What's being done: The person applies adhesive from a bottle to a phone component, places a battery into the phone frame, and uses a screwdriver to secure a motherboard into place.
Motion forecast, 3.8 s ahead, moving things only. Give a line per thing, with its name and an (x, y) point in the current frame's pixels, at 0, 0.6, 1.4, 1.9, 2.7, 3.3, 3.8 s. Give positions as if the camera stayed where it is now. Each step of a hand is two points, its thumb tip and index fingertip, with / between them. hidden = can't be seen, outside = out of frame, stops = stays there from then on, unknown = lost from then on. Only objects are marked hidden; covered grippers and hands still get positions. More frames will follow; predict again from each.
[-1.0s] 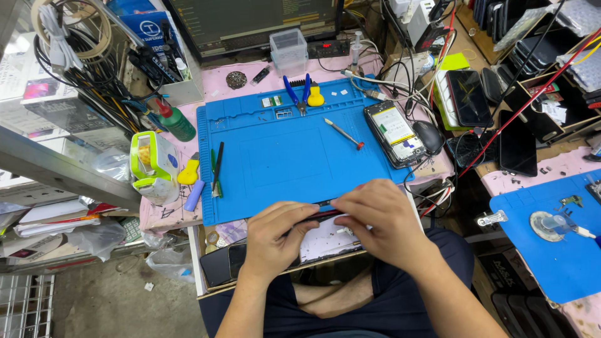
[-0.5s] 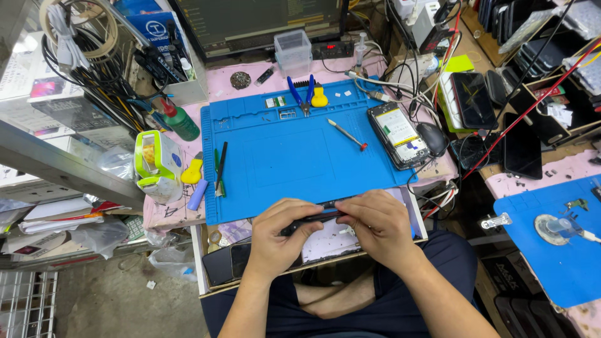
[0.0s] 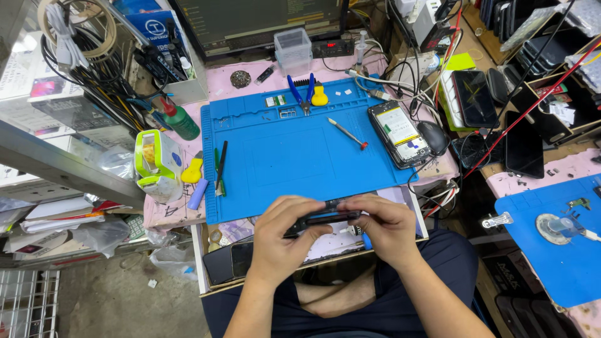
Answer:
red-edged black smartphone: (327, 217) (331, 224) (332, 212) (336, 227) stops
left hand: (328, 229)/(319, 207) (333, 230)/(328, 214) (324, 224)/(325, 210) (336, 231)/(337, 215) (325, 232)/(322, 217) (328, 234)/(326, 220) (325, 232)/(327, 227)
right hand: (348, 218)/(345, 204) (343, 228)/(344, 218) (354, 229)/(350, 201) (347, 231)/(345, 218) (356, 236)/(355, 211) (356, 238)/(349, 225) (359, 238)/(342, 224)

